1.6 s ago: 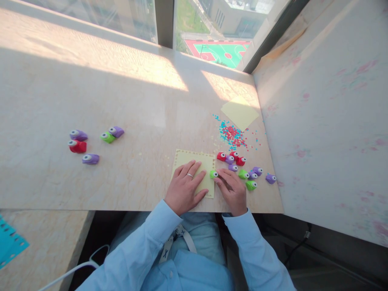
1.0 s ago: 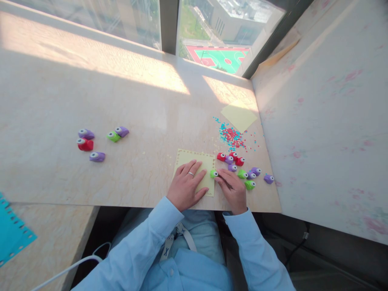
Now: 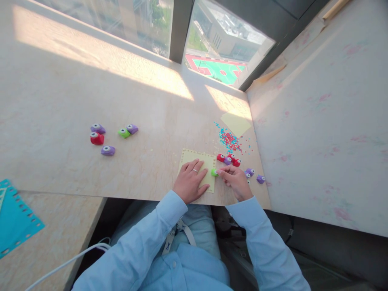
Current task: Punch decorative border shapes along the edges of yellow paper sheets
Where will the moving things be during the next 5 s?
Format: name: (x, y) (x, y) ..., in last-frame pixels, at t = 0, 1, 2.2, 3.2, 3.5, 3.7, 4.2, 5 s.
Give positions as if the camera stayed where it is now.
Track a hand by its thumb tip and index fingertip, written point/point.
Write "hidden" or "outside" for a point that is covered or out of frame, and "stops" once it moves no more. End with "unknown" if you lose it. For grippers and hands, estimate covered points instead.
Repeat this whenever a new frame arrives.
green craft punch: (214, 173) (213, 172) (213, 174) (226, 173) stops
purple craft punch: (108, 150) (108, 150) (108, 150) (108, 150) (108, 150) (108, 150) (108, 150) (128, 158)
left hand: (208, 186)/(207, 172) (208, 186)/(208, 172) (208, 185)/(207, 171) (207, 185)/(207, 171) (207, 185)/(207, 172) (210, 184)/(209, 172) (137, 159)/(136, 152) (129, 162)/(129, 155)
right hand: (217, 170)/(220, 172) (215, 171)/(218, 172) (214, 171)/(220, 174) (227, 173)/(225, 168) (224, 179)/(221, 173) (219, 182)/(216, 177) (213, 187)/(211, 181) (215, 189)/(212, 184)

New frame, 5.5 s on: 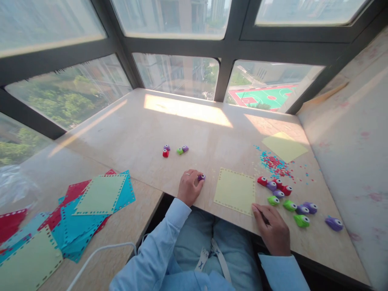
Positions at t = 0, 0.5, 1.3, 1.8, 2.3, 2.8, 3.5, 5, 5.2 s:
purple craft punch: (201, 178) (210, 180) stops
left hand: (201, 179)/(203, 176) (222, 193)/(224, 189) (233, 203)/(228, 197) (232, 202)/(227, 200) (219, 192)/(221, 191) (209, 180)/(214, 177) stops
right hand: (255, 209)/(251, 206) (262, 209)/(264, 199) (260, 205)/(258, 198) (265, 209)/(258, 206) (256, 194)/(253, 196) (255, 192)/(251, 192) stops

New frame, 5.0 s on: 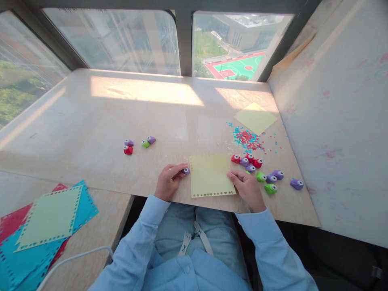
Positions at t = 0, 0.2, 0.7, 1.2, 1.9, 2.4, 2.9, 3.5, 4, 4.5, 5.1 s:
left hand: (182, 172)/(188, 166) (182, 173)/(188, 166) (187, 173)/(189, 167) (189, 170)/(188, 165) (189, 169)/(189, 168) (191, 167)/(189, 167) (190, 167)/(189, 167) (191, 168)/(189, 167) (189, 164)/(187, 165) (191, 166)/(188, 166) (193, 167)/(189, 169)
right hand: (227, 173)/(226, 174) (228, 173)/(226, 173) (226, 171)/(223, 172) (224, 176)/(222, 171) (212, 180)/(208, 174) (213, 180)/(207, 174) (213, 180)/(207, 174) (213, 180)/(208, 173) (219, 178)/(214, 173) (220, 176)/(215, 173) (221, 176)/(216, 173)

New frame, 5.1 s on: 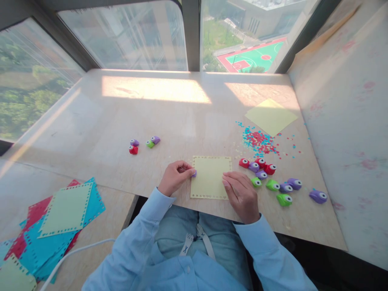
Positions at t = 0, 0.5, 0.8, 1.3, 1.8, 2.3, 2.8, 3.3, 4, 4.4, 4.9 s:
purple craft punch: (193, 173) (193, 173) (193, 173) (193, 173) (189, 169) (183, 166) (220, 195) (243, 185) (239, 184) (239, 181) (237, 180)
left hand: (196, 171)/(193, 172) (192, 174)/(194, 170) (192, 174)/(194, 170) (195, 173)/(194, 171) (190, 172)/(189, 167) (186, 170)/(184, 168) (219, 201)/(220, 197) (217, 190)/(219, 196) (224, 194)/(221, 177) stops
right hand: (226, 182)/(221, 179) (228, 182)/(223, 180) (228, 182)/(223, 180) (226, 181)/(221, 180) (226, 181)/(222, 180) (231, 183)/(226, 181) (222, 207)/(223, 191) (242, 189)/(246, 178) (244, 186)/(237, 178) (239, 185)/(236, 176) (238, 182)/(235, 175)

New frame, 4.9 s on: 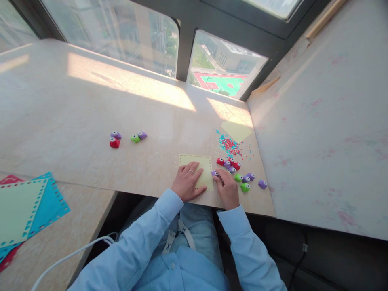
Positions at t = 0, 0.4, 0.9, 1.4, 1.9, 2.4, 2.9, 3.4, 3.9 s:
right hand: (217, 175)/(214, 170) (213, 173)/(212, 171) (215, 179)/(212, 174) (215, 178)/(212, 173) (217, 172)/(219, 174) (212, 173)/(217, 176) stops

